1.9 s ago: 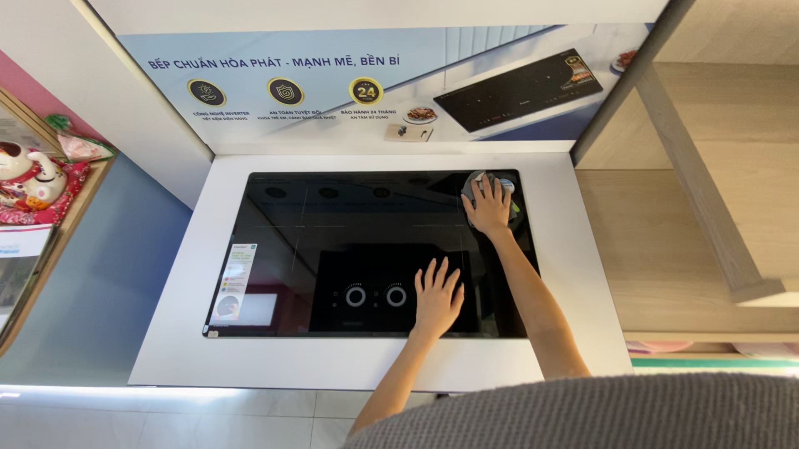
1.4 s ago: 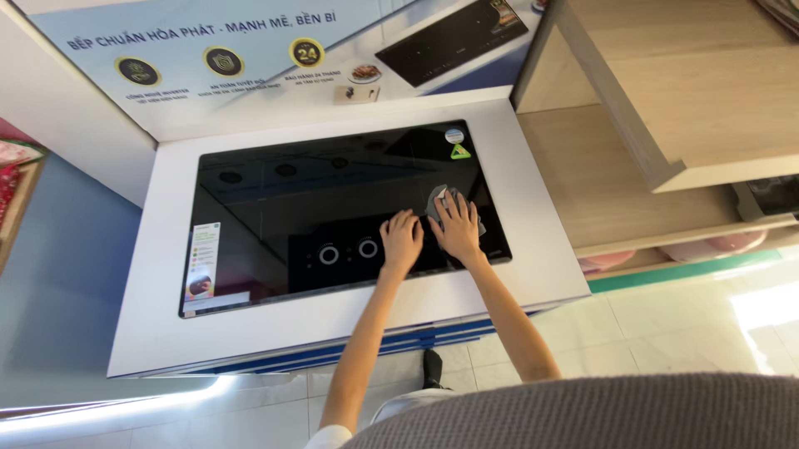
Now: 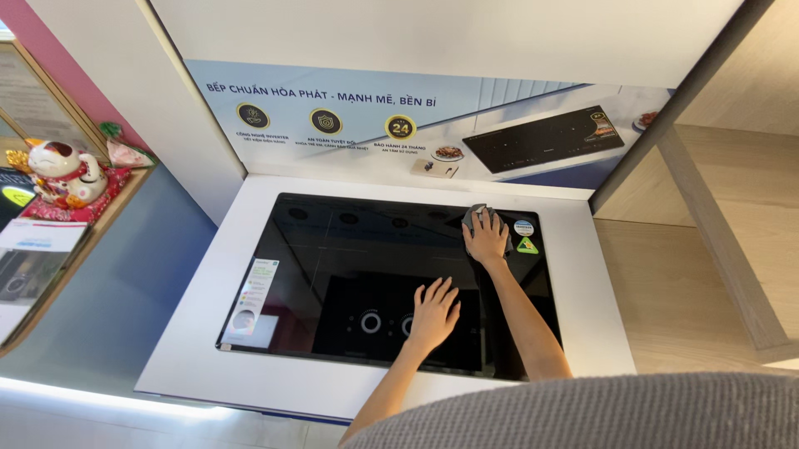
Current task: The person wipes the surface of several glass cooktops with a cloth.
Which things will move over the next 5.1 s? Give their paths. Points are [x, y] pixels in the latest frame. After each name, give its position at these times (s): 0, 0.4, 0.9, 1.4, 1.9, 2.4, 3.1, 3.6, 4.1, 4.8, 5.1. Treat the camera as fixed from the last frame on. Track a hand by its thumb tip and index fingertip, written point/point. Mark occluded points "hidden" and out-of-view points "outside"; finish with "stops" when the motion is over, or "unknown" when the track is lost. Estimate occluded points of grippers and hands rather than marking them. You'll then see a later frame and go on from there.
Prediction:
gray cleaning cloth: [483, 227] [483, 278] [480, 359] [475, 250] [471, 234] [468, 298] [454, 302] [445, 223] [443, 249] [423, 325] [427, 269]
left hand: [458, 306]/[454, 290] [439, 297]/[436, 286] [425, 304]/[417, 282] [427, 306]/[417, 285] [425, 309]/[416, 289] [412, 303]/[412, 291] [418, 322]/[413, 302] [416, 325]/[412, 307] [415, 318]/[414, 309] [374, 291]/[368, 270] [375, 294]/[370, 274]
right hand: [461, 226]/[472, 209] [460, 281]/[472, 261] [457, 358]/[471, 334] [451, 249]/[461, 231] [448, 231]/[460, 214] [445, 300]/[457, 280] [434, 304]/[441, 283] [425, 218]/[433, 202] [423, 246]/[432, 227] [400, 326]/[410, 305] [404, 268]/[414, 249]

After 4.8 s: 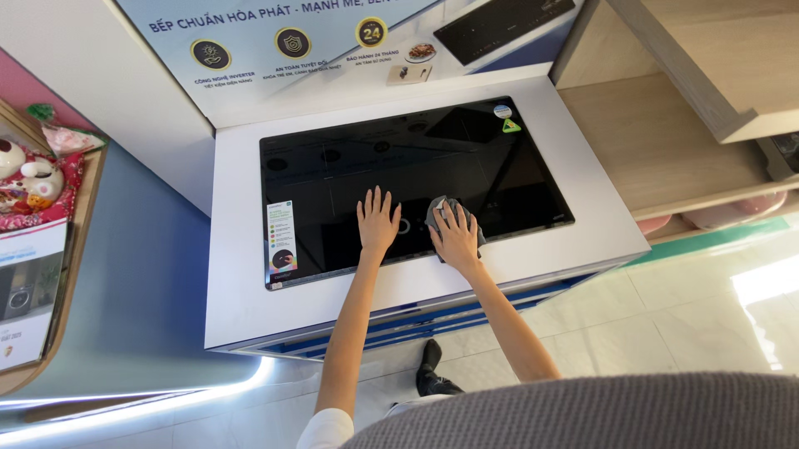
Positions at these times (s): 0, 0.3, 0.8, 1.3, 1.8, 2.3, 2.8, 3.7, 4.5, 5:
gray cleaning cloth: [452, 224] [438, 179] [418, 135] [424, 167] [432, 228] [411, 179] [398, 146] [407, 249] [376, 148] [375, 162]
left hand: [399, 209]/[387, 193] [401, 211]/[390, 196] [400, 211]/[390, 197] [384, 205]/[380, 199] [371, 211]/[357, 197] [370, 213]/[355, 200] [368, 218]/[354, 204] [351, 220]/[340, 210] [351, 226]/[338, 212] [345, 221]/[339, 210]
right hand: [432, 231]/[436, 211] [418, 184]/[422, 165] [398, 136]/[404, 121] [403, 170]/[409, 151] [411, 234]/[417, 214] [391, 182]/[396, 164] [375, 144]/[382, 128] [386, 254]/[392, 232] [354, 148]/[359, 132] [353, 166]/[360, 147]

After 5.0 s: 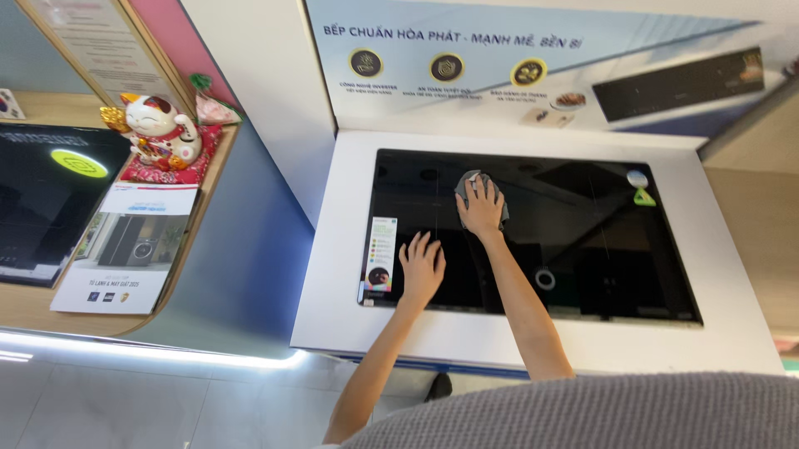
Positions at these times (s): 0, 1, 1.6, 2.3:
gray cleaning cloth: [479, 198] [466, 207] [455, 195] [522, 292]
left hand: [443, 256]/[439, 243] [422, 246]/[416, 229] [419, 241]/[415, 229] [436, 313]/[433, 297]
right hand: [457, 197]/[467, 179] [444, 204]/[454, 186] [433, 195]/[441, 177] [500, 290]/[512, 271]

